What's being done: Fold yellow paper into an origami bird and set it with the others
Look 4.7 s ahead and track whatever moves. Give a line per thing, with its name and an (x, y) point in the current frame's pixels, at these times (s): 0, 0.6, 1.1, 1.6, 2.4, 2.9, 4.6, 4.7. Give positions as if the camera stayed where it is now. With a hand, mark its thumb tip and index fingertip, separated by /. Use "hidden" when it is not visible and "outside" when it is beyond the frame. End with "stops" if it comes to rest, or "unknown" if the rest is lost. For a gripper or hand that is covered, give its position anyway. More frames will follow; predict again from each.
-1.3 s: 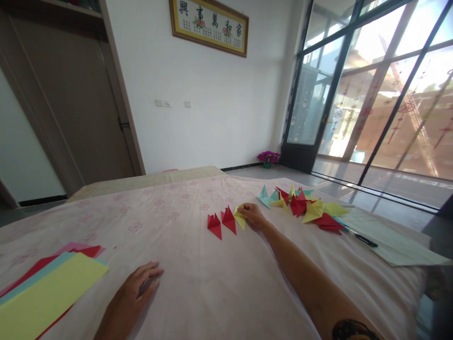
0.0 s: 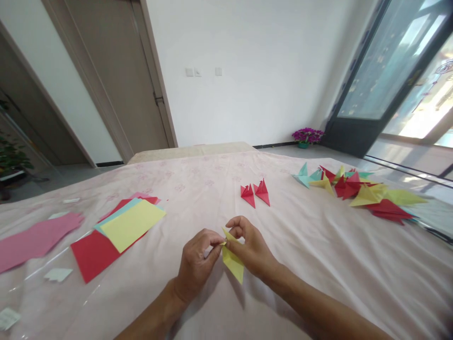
yellow origami bird: (233, 259) (232, 258) (238, 266) (269, 209) (275, 193) stops
left hand: (220, 243)/(224, 245) (223, 236)/(222, 240) (230, 249)/(227, 238) (213, 234)/(211, 225) (214, 235)/(212, 227) (212, 237)/(211, 227) (194, 254)/(195, 233) (194, 253)/(195, 233)
right hand: (225, 242)/(229, 229) (228, 239)/(228, 221) (235, 248)/(229, 233) (275, 205)/(271, 202) (275, 188)/(274, 185) (279, 183)/(279, 179) (263, 217)/(264, 211) (263, 218)/(264, 212)

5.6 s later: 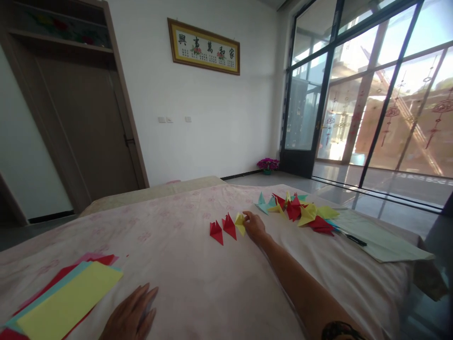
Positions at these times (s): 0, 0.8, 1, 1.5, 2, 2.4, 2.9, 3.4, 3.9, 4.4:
yellow origami bird: (240, 224) (164, 333) (161, 339) outside (169, 339) (174, 333) outside outside outside outside
left hand: (150, 311)/(156, 292) (153, 315)/(160, 303) (154, 311)/(160, 307) (159, 311)/(163, 318) (160, 310)/(162, 325) (163, 315)/(168, 317) (161, 322)/(165, 326) (161, 321)/(164, 325) (161, 314)/(165, 322) (161, 310)/(163, 320)
right hand: (243, 215)/(244, 211) (176, 316)/(161, 299) (172, 321)/(159, 306) (162, 308)/(168, 311) (166, 310)/(165, 318) (167, 304)/(172, 308) (166, 310)/(172, 315) (165, 306)/(173, 307) (166, 311)/(167, 315) (162, 309)/(166, 312)

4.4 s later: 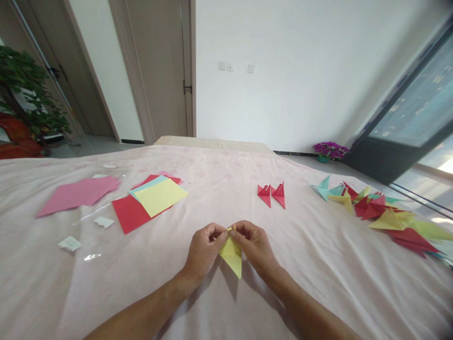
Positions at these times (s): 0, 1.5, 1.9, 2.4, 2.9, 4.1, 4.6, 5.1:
yellow origami bird: (231, 254) (306, 201) (293, 198) (293, 198) hidden (293, 197) stops
left hand: (230, 232)/(228, 239) (220, 233)/(220, 228) (218, 234)/(219, 231) unknown
right hand: (230, 232)/(231, 235) (309, 197)/(308, 197) (297, 194)/(297, 191) (294, 193)/(294, 190) unknown

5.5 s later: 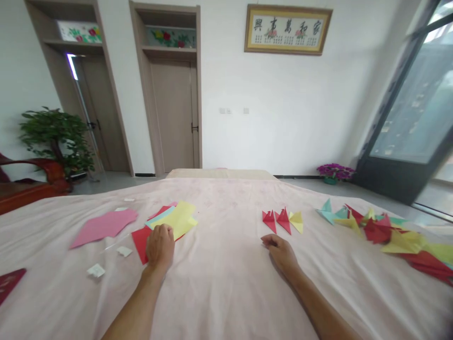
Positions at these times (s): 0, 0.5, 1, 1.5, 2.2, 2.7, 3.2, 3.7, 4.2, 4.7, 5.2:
yellow square paper sheet: (175, 221) (203, 227) (226, 243) (225, 241) (237, 258) (237, 253) (235, 247) stops
left hand: (169, 229)/(169, 232) (194, 235)/(193, 237) (221, 268)/(222, 246) (223, 260)/(227, 252) (225, 267)/(232, 264) (225, 260)/(233, 256) (224, 250)/(218, 262) (221, 252)/(224, 243) (221, 253)/(224, 251) (220, 252)/(225, 250) (223, 249)/(225, 250)
right hand: (267, 245)/(262, 241) (269, 248)/(261, 242) (257, 256)/(245, 239) (244, 257)/(240, 257) (255, 258)/(242, 257) (250, 254)/(243, 254) (249, 245)/(246, 249) (249, 245)/(241, 240) (250, 245)/(242, 245) stops

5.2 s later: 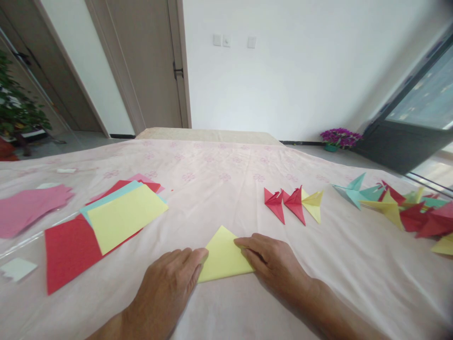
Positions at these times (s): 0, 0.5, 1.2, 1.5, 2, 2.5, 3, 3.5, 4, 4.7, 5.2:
yellow square paper sheet: (224, 257) (224, 257) (226, 254) (223, 252) (224, 258) (224, 263) (225, 261) (233, 273) (218, 306) (229, 281) (227, 266)
left hand: (201, 263)/(207, 261) (201, 262)/(206, 260) (208, 284)/(230, 274) (203, 291)/(225, 273) (178, 302)/(207, 276) (143, 326)/(177, 285) (183, 296)/(194, 254) (211, 285)/(218, 280) (196, 280)/(205, 279) (203, 298)/(217, 283) (203, 277)/(191, 295)
right hand: (246, 249)/(234, 248) (246, 248)/(235, 248) (245, 250)/(238, 244) (242, 271)/(234, 266) (259, 294)/(239, 276) (300, 303)/(284, 300) (261, 266)/(254, 242) (266, 318)/(244, 299) (259, 315)/(242, 309) (262, 297)/(244, 293) (254, 262)/(245, 231)

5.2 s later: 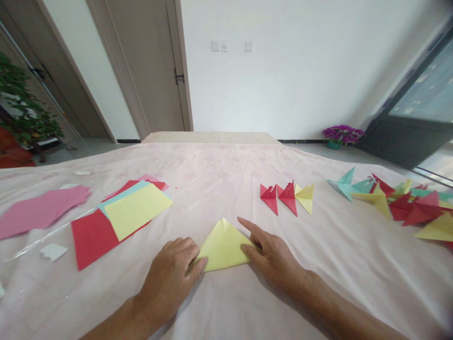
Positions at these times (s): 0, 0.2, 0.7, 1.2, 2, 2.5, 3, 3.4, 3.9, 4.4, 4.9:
yellow square paper sheet: (224, 248) (224, 249) (222, 249) (222, 249) (224, 248) (222, 245) (222, 251) (223, 254) (221, 253) (219, 272) (222, 256)
left hand: (204, 256)/(193, 270) (201, 256)/(193, 267) (198, 256)/(207, 254) (194, 259)/(208, 253) (204, 259)/(217, 256) (204, 282)/(224, 263) (166, 299)/(196, 271) (141, 311)/(178, 280) (205, 263)/(209, 231) (200, 271)/(204, 265) (203, 279)/(209, 265)
right hand: (247, 245)/(240, 220) (247, 247)/(234, 231) (243, 243)/(232, 241) (243, 243)/(232, 242) (242, 243)/(233, 242) (240, 269)/(234, 269) (268, 278)/(258, 277) (285, 271)/(275, 281) (254, 258)/(238, 236) (249, 272)/(235, 268) (253, 271)/(237, 269)

